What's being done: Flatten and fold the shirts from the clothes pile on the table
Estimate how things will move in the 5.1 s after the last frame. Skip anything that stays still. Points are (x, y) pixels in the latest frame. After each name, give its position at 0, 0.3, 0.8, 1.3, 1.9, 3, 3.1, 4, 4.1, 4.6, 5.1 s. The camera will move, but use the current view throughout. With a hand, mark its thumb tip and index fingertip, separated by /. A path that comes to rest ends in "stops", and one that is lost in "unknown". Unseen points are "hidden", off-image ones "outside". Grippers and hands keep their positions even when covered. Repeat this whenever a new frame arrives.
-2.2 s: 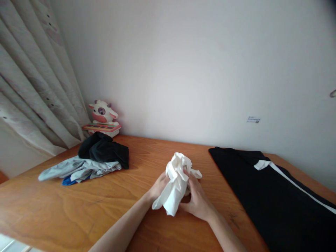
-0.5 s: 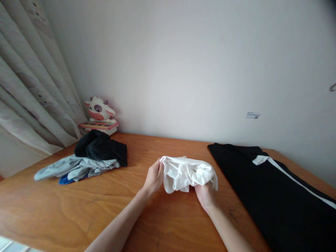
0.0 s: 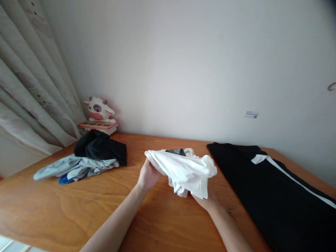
white T-shirt with dark graphic print: (185, 170) (177, 180) (178, 179) (174, 169) (179, 175) (177, 177) (178, 177) (185, 186) (182, 186) (174, 189) (181, 197)
left hand: (153, 151)/(161, 152) (158, 155)/(159, 167) (167, 178)/(172, 172) (161, 159)/(160, 159) (161, 166)/(161, 167) unknown

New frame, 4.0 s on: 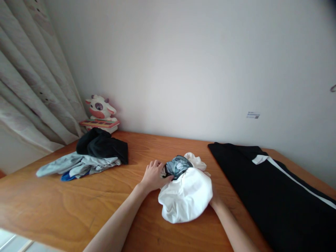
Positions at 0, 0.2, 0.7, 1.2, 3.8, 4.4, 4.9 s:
white T-shirt with dark graphic print: (186, 185) (183, 184) (175, 187) (182, 196) (182, 188) (180, 192) (180, 186)
left hand: (172, 176)/(166, 169) (166, 165)/(162, 167) (164, 163)/(162, 166) (183, 183)/(183, 195) (163, 154)/(164, 159) (166, 181)/(167, 182) (161, 161)/(159, 164)
right hand: (192, 171)/(191, 173) (196, 174)/(193, 164) (201, 168)/(188, 174) (190, 176)/(188, 173) (220, 164)/(210, 165) (202, 170)/(207, 174) (211, 169)/(211, 163)

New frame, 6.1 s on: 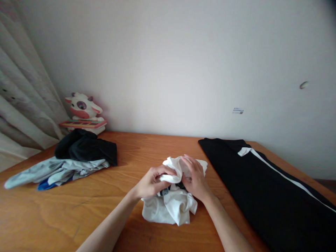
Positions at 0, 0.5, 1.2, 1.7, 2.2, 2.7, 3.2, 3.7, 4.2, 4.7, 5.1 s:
white T-shirt with dark graphic print: (173, 190) (176, 188) (170, 183) (169, 184) (174, 184) (173, 180) (172, 180) (175, 179) (164, 179) (164, 178) (165, 182)
left hand: (171, 182)/(176, 178) (172, 189)/(178, 174) (150, 156)/(150, 158) (151, 158)/(147, 155) (159, 176)/(156, 177) (152, 162)/(150, 169) (147, 159)/(147, 156) (170, 180)/(170, 179) (140, 152)/(140, 149) (129, 151)/(132, 149) (141, 161)/(136, 151)
right hand: (184, 173)/(182, 159) (197, 167)/(193, 163) (199, 160)/(198, 158) (187, 170)/(187, 168) unknown

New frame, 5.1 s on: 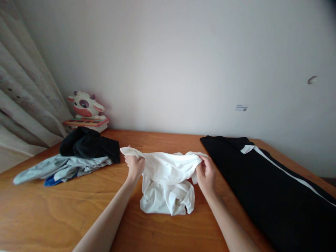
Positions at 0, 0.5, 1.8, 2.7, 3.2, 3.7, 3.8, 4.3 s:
white T-shirt with dark graphic print: (167, 179) (170, 180) (168, 181) (169, 180) (164, 193) (163, 169) stops
left hand: (143, 158)/(138, 149) (173, 188)/(179, 179) (157, 168)/(155, 157) (155, 166)/(158, 162) (141, 161)/(146, 157) (140, 150)/(143, 149) (153, 157)/(154, 155) (162, 170)/(165, 163)
right hand: (198, 161)/(196, 157) (194, 165)/(192, 166) (187, 170)/(189, 171) (200, 166)/(200, 169) (200, 175)/(197, 173) (195, 159)/(193, 157) (188, 163)/(187, 161) (179, 174)/(177, 171)

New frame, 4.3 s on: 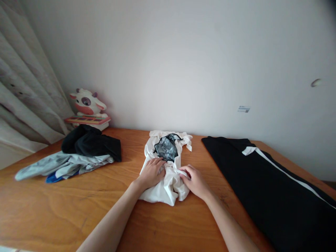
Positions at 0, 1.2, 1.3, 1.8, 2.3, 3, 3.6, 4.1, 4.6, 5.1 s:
white T-shirt with dark graphic print: (167, 168) (171, 160) (171, 160) (171, 155) (168, 161) (170, 177) (171, 180) (172, 176) (170, 189) (171, 192)
left hand: (164, 169)/(166, 163) (161, 173)/(163, 169) (157, 176)/(161, 168) (151, 158)/(151, 159) (130, 145)/(135, 146) (161, 169)/(156, 178) (165, 177)/(161, 178) (164, 161)/(164, 159) (167, 170)/(163, 176) (157, 159)/(157, 155)

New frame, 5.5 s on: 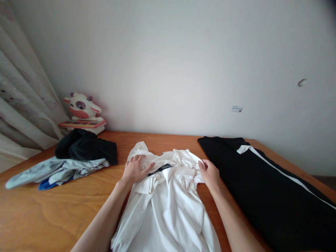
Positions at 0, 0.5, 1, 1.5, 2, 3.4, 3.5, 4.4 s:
left hand: (152, 164)/(146, 158) (147, 156)/(145, 160) (151, 163)/(146, 164) (144, 161)/(148, 161) (143, 156)/(141, 154) (139, 151)/(139, 144) (141, 154)/(140, 148) (143, 161)/(142, 157)
right hand: (200, 162)/(199, 162) (212, 161)/(213, 160) (207, 157)/(205, 165) (204, 163)/(202, 163) (205, 166)/(202, 161) (205, 161)/(208, 150) (201, 162)/(204, 152) (204, 166)/(208, 165)

